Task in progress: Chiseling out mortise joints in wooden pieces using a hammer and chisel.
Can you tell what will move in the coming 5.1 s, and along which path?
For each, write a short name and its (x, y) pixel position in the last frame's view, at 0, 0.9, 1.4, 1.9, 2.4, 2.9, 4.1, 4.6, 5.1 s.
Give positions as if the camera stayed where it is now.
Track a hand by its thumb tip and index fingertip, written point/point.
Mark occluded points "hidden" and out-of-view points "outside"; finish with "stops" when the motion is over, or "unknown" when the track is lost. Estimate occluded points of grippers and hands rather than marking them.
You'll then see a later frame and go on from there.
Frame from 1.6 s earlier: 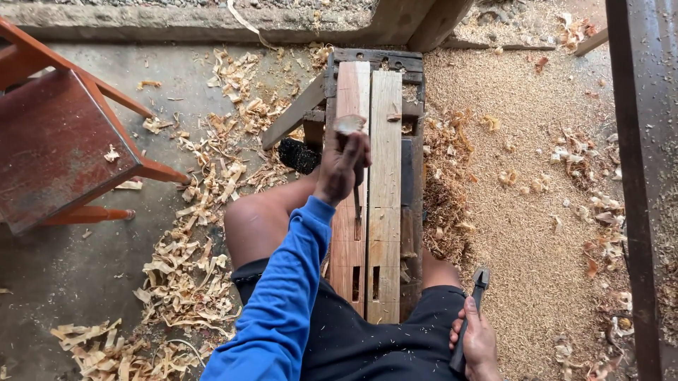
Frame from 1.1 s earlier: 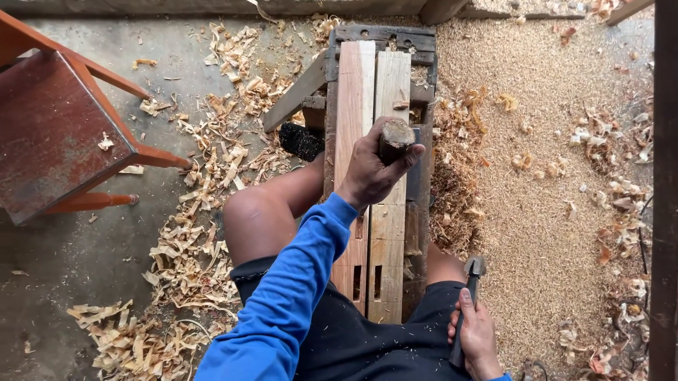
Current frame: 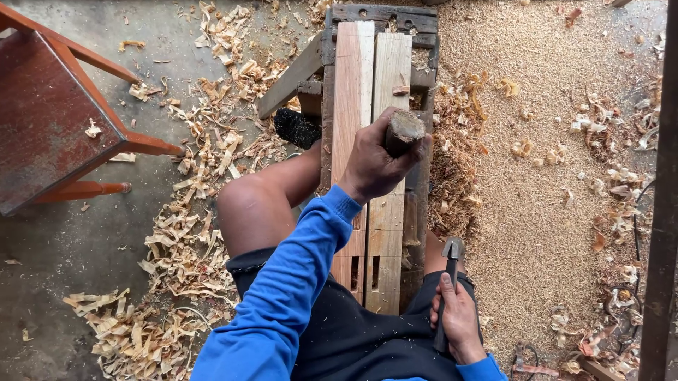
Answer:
wooden-handled chisel: (398, 140) (400, 152) (403, 148) (389, 138) (378, 139) (374, 135) (375, 148) (378, 137) (380, 125)
claw hammer with black handle: (448, 288) (442, 284) (514, 234) (565, 75) (478, 20) outside (482, 257) (673, 180) (597, 62)
left hand: (430, 143)/(417, 124) (431, 157)/(418, 134) (424, 151)/(415, 125) (411, 137)/(403, 118) (399, 132)/(391, 122) (392, 131)/(386, 129) (406, 146)/(397, 143) (406, 130)/(397, 124) (402, 124)/(396, 120)
right hand: (447, 276)/(438, 292) (440, 272)/(431, 287) (522, 238)/(494, 238) (570, 97)/(535, 114) (457, 64)/(459, 73) (473, 8)/(470, 35) (481, 255)/(463, 264) outside/(650, 105) (521, 30)/(505, 27)

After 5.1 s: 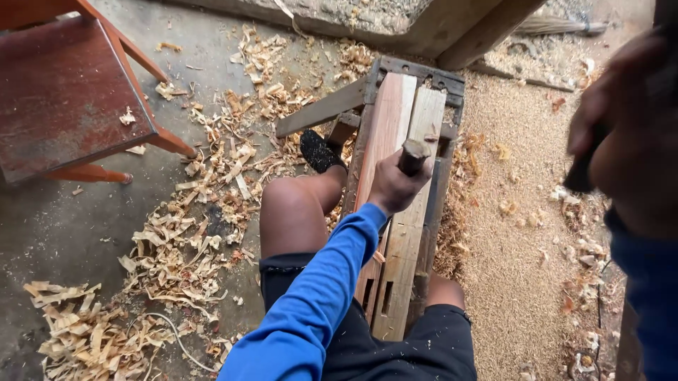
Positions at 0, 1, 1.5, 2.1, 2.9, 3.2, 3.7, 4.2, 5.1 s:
wooden-handled chisel: (409, 165) (396, 170) (426, 274) (363, 227) (363, 234) (406, 172) (417, 196) (427, 206) (429, 205)
claw hammer with black handle: (604, 143) (533, 60) (501, 259) (459, 336) (452, 343) (452, 337) (454, 342) (451, 334) (595, 271)
left hand: (430, 167)/(423, 163) (418, 165)/(409, 171) (436, 300)/(442, 277) (375, 229)/(382, 231) (370, 250)/(375, 247) (441, 192)/(435, 169) (452, 203)/(432, 198) (459, 213)/(440, 209) (461, 213)/(443, 207)
right hand: (548, 111)/(533, 106) (490, 74)/(489, 101) (490, 262)/(481, 276) (455, 327)/(446, 340) (454, 326)/(443, 339) (453, 324)/(441, 337) (454, 327)/(442, 339) (447, 323)/(439, 336) (606, 289)/(561, 281)

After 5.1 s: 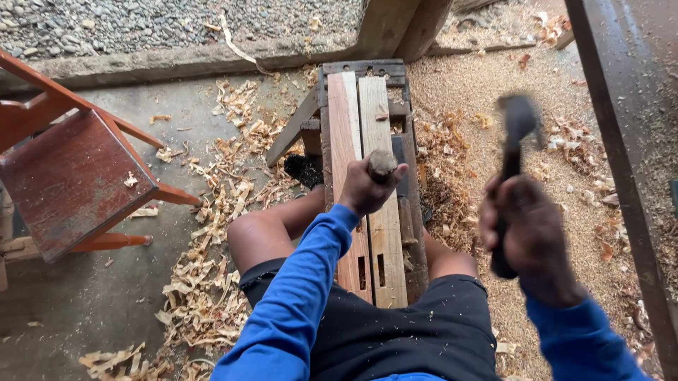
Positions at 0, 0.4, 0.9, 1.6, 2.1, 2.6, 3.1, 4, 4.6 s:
wooden-handled chisel: (378, 171) (372, 161) (364, 152) (361, 171) (365, 169) (363, 216) (358, 236) (344, 210) (336, 214)
claw hammer with black handle: (511, 175) (409, 155) (397, 117) (395, 120) (399, 155) (474, 298) (466, 293) stops
left hand: (405, 169)/(394, 170) (395, 156)/(389, 160) (387, 143)/(380, 154) (384, 156)/(378, 166) (390, 171)/(383, 173) (391, 233)/(382, 219) (364, 240)/(366, 238) (373, 203)/(361, 206) (366, 208)/(357, 212)
right hand: (520, 186)/(491, 195) (408, 167)/(420, 170) (403, 107)/(406, 105) (394, 127)/(411, 136) (398, 167)/(411, 184) (469, 286)/(462, 301) (463, 282)/(456, 298) (470, 283)/(459, 299) (465, 279)/(457, 296)

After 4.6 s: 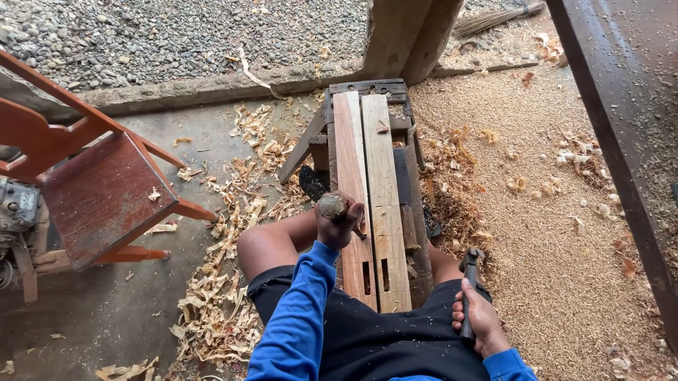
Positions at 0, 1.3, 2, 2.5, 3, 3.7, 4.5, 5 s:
wooden-handled chisel: (336, 211) (353, 172) (338, 227) (342, 228) (383, 268) (376, 289) (381, 278) (384, 279)
claw hammer with black handle: (469, 290) (447, 239) (479, 297) (480, 296) (474, 292) (461, 284) outside (456, 379)
left hand: (362, 205)/(355, 210) (372, 158)/(368, 166) (358, 228)/(359, 224) (362, 234)/(361, 230) (408, 294)/(410, 283) (395, 303)/(393, 296) (405, 288)/(397, 287) (409, 294)/(400, 290)
right hand: (466, 279)/(459, 296) (443, 261)/(444, 267) (477, 290)/(469, 307) (481, 288)/(470, 305) (475, 282)/(465, 300) (457, 283)/(452, 300) (442, 367)/(446, 351) (429, 316)/(425, 301)

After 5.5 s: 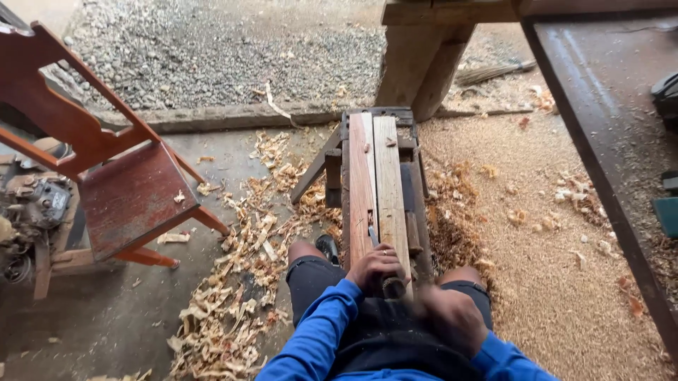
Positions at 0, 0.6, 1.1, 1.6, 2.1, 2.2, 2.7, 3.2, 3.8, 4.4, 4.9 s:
wooden-handled chisel: (387, 271) (361, 182) (376, 268) (375, 265) (373, 258) (374, 264) (378, 260) (377, 253) (376, 261) (377, 250) (375, 165)
claw hammer with black handle: (422, 305) (439, 283) outside (404, 298) (398, 288) (421, 293) (440, 306) (401, 294) (427, 372) (473, 308) (465, 299)
left hand: (402, 282)/(399, 277) (377, 178)/(369, 182) (393, 272)/(387, 265) (389, 270)/(386, 263) (380, 268)/(384, 261) (380, 264)/(385, 258) (393, 253)/(391, 240) (390, 263)/(387, 256) (387, 257)/(386, 251) (397, 244)/(389, 242) (392, 163)/(380, 167)
right hand: (420, 313)/(425, 300) (436, 299)/(435, 293) (422, 356)/(435, 350) (405, 307)/(409, 294) (403, 299)/(415, 286) (416, 294)/(431, 290) (428, 318)/(438, 313) (418, 371)/(419, 350) (404, 343)/(419, 323) (461, 310)/(479, 313) (452, 301)/(470, 313)

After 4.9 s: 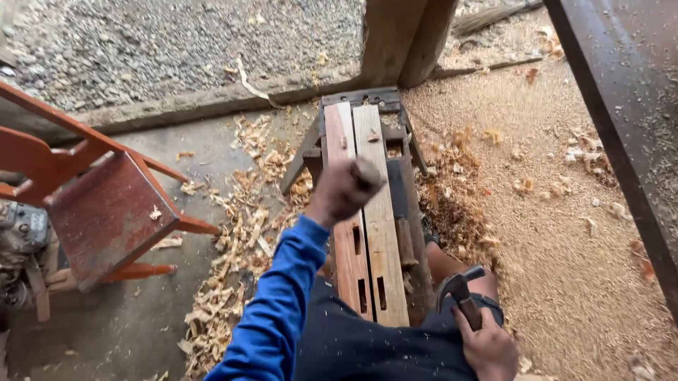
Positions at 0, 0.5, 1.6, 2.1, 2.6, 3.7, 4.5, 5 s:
wooden-handled chisel: (360, 178) (326, 250) (345, 199) (352, 203) (349, 198) (345, 161) (319, 251) (331, 244)
claw hammer with black handle: (468, 307) (454, 292) (452, 297) (458, 277) (390, 212) (491, 308) (484, 315) (495, 325)
left hand: (380, 176)/(366, 178) (356, 250)/(358, 228) (369, 192)/(358, 195) (375, 197)/(366, 199) (376, 195)/(369, 188) (361, 136)/(356, 146) (362, 261)/(357, 231) (338, 239)/(334, 236)
right hand: (455, 311)/(474, 319) (443, 293)/(462, 302) (440, 303)/(460, 315) (450, 283)/(457, 285) (397, 223)/(401, 216) (488, 299)/(479, 315) (491, 295)/(477, 310) (504, 298)/(490, 311)

